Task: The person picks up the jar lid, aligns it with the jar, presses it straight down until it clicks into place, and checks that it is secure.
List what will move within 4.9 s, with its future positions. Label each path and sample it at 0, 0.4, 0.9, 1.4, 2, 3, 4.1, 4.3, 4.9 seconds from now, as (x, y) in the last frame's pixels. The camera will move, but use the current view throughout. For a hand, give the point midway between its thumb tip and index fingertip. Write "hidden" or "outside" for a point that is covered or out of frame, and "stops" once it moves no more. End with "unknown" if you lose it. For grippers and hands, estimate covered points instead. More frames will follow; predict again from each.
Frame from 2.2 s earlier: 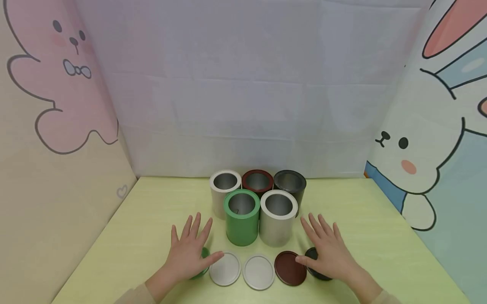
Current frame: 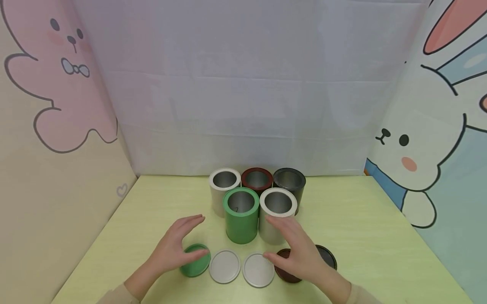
left hand: (205, 235) (202, 242) (202, 251) (201, 256) (193, 257) (189, 259) (189, 263) stops
right hand: (263, 235) (245, 250) (229, 260) (217, 267) (203, 267) (198, 261) stops

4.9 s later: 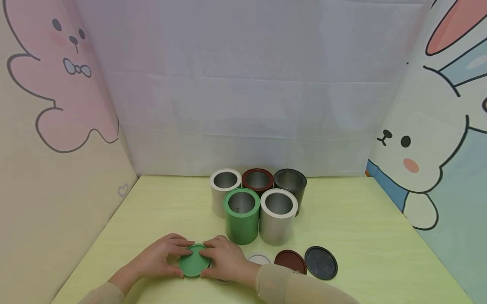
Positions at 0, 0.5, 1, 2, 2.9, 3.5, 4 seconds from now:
green jar lid: (195, 260) (199, 256) (198, 247) (201, 235) (217, 225) (230, 214) (237, 204)
left hand: (188, 263) (191, 262) (190, 252) (192, 241) (207, 230) (221, 218) (228, 208)
right hand: (198, 263) (203, 260) (203, 251) (206, 239) (222, 229) (235, 217) (242, 208)

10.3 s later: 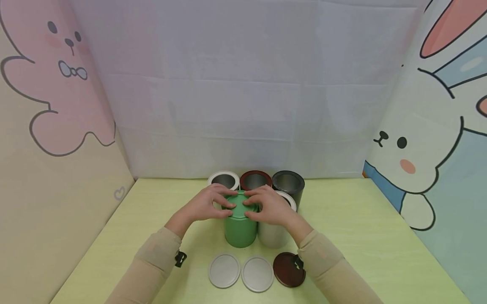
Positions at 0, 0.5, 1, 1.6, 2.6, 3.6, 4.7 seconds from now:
left hand: (232, 210) (232, 210) (232, 210) (232, 210) (229, 214) (220, 230) (222, 257)
right hand: (244, 209) (244, 209) (244, 209) (244, 209) (254, 218) (252, 235) (239, 263)

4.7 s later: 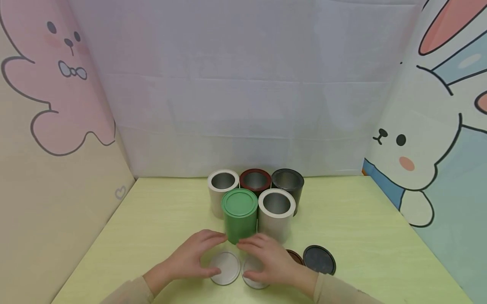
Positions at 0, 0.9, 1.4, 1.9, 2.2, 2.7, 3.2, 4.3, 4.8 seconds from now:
white jar lid: (224, 269) (224, 269) (224, 269) (224, 268) (225, 268) (226, 267) (230, 264) (240, 245) (249, 233)
left hand: (222, 255) (220, 266) (217, 269) (217, 271) (217, 271) (219, 270) (223, 267) (232, 250) (240, 238)
right hand: (239, 260) (234, 268) (232, 269) (231, 272) (232, 272) (233, 270) (237, 267) (248, 250) (256, 238)

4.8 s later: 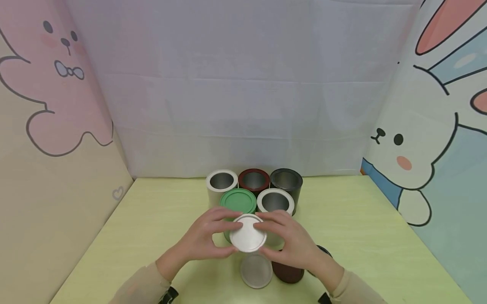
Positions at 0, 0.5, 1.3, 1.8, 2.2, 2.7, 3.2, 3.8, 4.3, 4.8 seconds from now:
white jar lid: (248, 233) (258, 223) (275, 204) (278, 200) (277, 200) stops
left hand: (239, 238) (249, 229) (267, 209) (270, 203) (269, 203) (269, 205) stops
right hand: (255, 238) (265, 228) (282, 209) (286, 205) (284, 205) (284, 205) (284, 206) (281, 205) stops

